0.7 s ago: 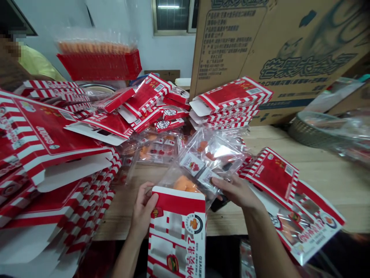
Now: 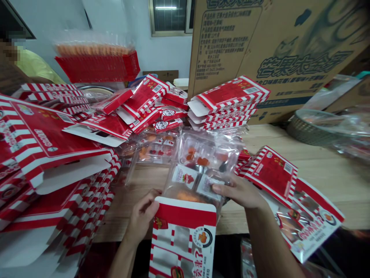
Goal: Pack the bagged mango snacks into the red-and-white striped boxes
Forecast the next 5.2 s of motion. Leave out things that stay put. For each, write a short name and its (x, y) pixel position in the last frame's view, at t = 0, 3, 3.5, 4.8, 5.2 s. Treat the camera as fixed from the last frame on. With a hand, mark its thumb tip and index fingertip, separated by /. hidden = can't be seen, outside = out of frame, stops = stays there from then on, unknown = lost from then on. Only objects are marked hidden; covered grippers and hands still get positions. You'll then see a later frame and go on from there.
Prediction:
red-and-white striped box: (183, 241) hidden (275, 180) stops
clear bag of mango snacks: (155, 148) (155, 148) (155, 148) (184, 216) (196, 155)
red-and-white striped box: (230, 94) (208, 93) (158, 236) (151, 244) (162, 245)
left hand: (160, 199)/(157, 209) (158, 90)/(161, 92) (173, 174)/(173, 177) (150, 184)/(148, 181) (158, 190)/(160, 191)

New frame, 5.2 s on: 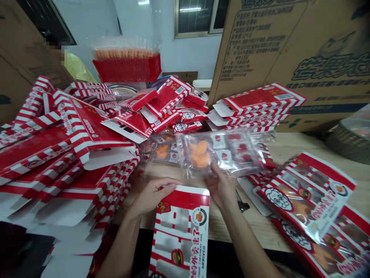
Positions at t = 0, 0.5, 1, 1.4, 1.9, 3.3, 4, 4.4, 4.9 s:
clear bag of mango snacks: (220, 154) (205, 170) (204, 171) (195, 180) hidden hidden hidden hidden hidden
red-and-white striped box: (180, 236) (186, 237) (190, 243) (187, 239) (189, 232) (307, 184) stops
clear bag of mango snacks: (162, 151) (162, 151) (162, 151) (162, 151) (162, 151) (162, 151) (162, 151) (170, 146) (171, 164)
red-and-white striped box: hidden hidden hidden hidden hidden (211, 197) (194, 222) (189, 226) (202, 239)
left hand: (175, 185)/(176, 187) (171, 180)/(168, 190) (172, 182)/(168, 197) (171, 180)/(168, 181) unknown
right hand: (210, 162)/(209, 164) (212, 186)/(207, 180) (218, 146)/(219, 134) (204, 178)/(201, 180) (208, 210)/(199, 199) (307, 168)/(310, 156) (172, 154)/(172, 149) (175, 155)/(176, 152) (195, 199)/(189, 193)

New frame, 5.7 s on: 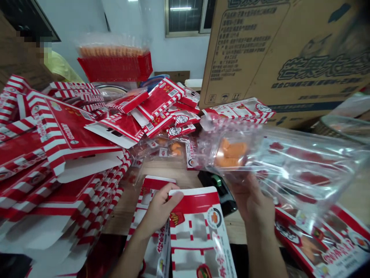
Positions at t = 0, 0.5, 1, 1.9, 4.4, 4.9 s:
clear bag of mango snacks: (277, 166) (212, 166) (221, 177) (213, 178) hidden hidden
red-and-white striped box: (199, 236) (189, 247) (199, 260) (204, 261) (174, 237) (174, 237)
left hand: (181, 190)/(180, 196) (171, 190)/(167, 200) (174, 195)/(169, 209) (176, 205)/(168, 218) unknown
right hand: (246, 170)/(246, 160) (222, 174)/(218, 174) (228, 196)/(230, 192) (231, 154)/(228, 140) unknown

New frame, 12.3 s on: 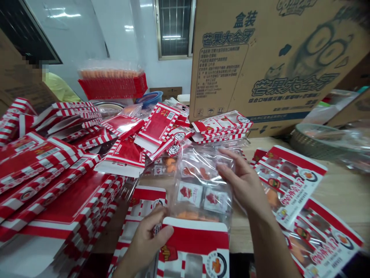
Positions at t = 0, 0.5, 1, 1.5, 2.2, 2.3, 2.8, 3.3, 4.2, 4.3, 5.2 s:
clear bag of mango snacks: (202, 185) (177, 208) hidden hidden hidden hidden hidden hidden hidden hidden hidden
red-and-white striped box: (194, 251) (185, 246) (186, 244) (279, 195) (242, 167) stops
red-and-white striped box: (138, 224) (138, 224) (138, 224) (148, 228) (160, 233) (161, 234) (154, 236) (154, 236) (183, 235) (182, 235) (182, 240)
clear bag of mango snacks: (161, 166) (161, 166) (161, 166) (161, 166) (161, 166) (161, 166) (168, 187) (175, 218) (227, 161) (203, 172) (193, 184)
left hand: (170, 223)/(169, 232) (159, 213)/(157, 226) (165, 211)/(155, 229) (148, 207)/(145, 197) (155, 216)/(156, 203) (155, 218)/(157, 205) (143, 190)/(138, 186) (145, 181)/(143, 174) (169, 195)/(168, 205) (167, 196)/(167, 205) (164, 202)/(160, 214)
right hand: (218, 165)/(221, 149) (212, 224)/(198, 223) (200, 221)/(195, 218) (312, 164)/(318, 158) (179, 175)/(177, 172) (164, 173)/(165, 169) (167, 209)/(166, 213) (183, 204)/(182, 197) (219, 164)/(218, 166) (209, 172)/(206, 172) (204, 166)/(201, 160)

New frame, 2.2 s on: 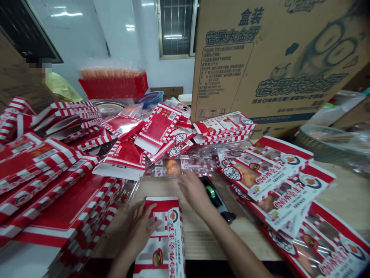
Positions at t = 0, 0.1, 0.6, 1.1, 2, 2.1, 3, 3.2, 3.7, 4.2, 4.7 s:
red-and-white striped box: (161, 239) (162, 241) (155, 245) (155, 245) (185, 244) (184, 244) (184, 248) (179, 246) (188, 248) (190, 221) (171, 212)
clear bag of mango snacks: (164, 168) (164, 168) (169, 191) (177, 225) (231, 165) (206, 176) (196, 189) hidden hidden hidden hidden
left hand: (156, 220)/(157, 206) (156, 221)/(157, 207) (144, 193)/(138, 188) (145, 184)/(144, 176) (171, 200)/(170, 210) (168, 201)/(168, 210) (165, 207)/(161, 220) (162, 207)/(155, 218) (165, 211)/(161, 209) (181, 237)/(178, 213) (151, 207)/(141, 201)
right hand: (181, 177)/(178, 174) (165, 175)/(166, 170) (169, 214)/(168, 217) (185, 209)/(184, 201) (223, 169)/(222, 169) (212, 176)/(209, 176) (208, 170)/(204, 163) (197, 207)/(197, 213) (205, 232)/(204, 246) outside/(178, 254) (198, 202)/(199, 192)

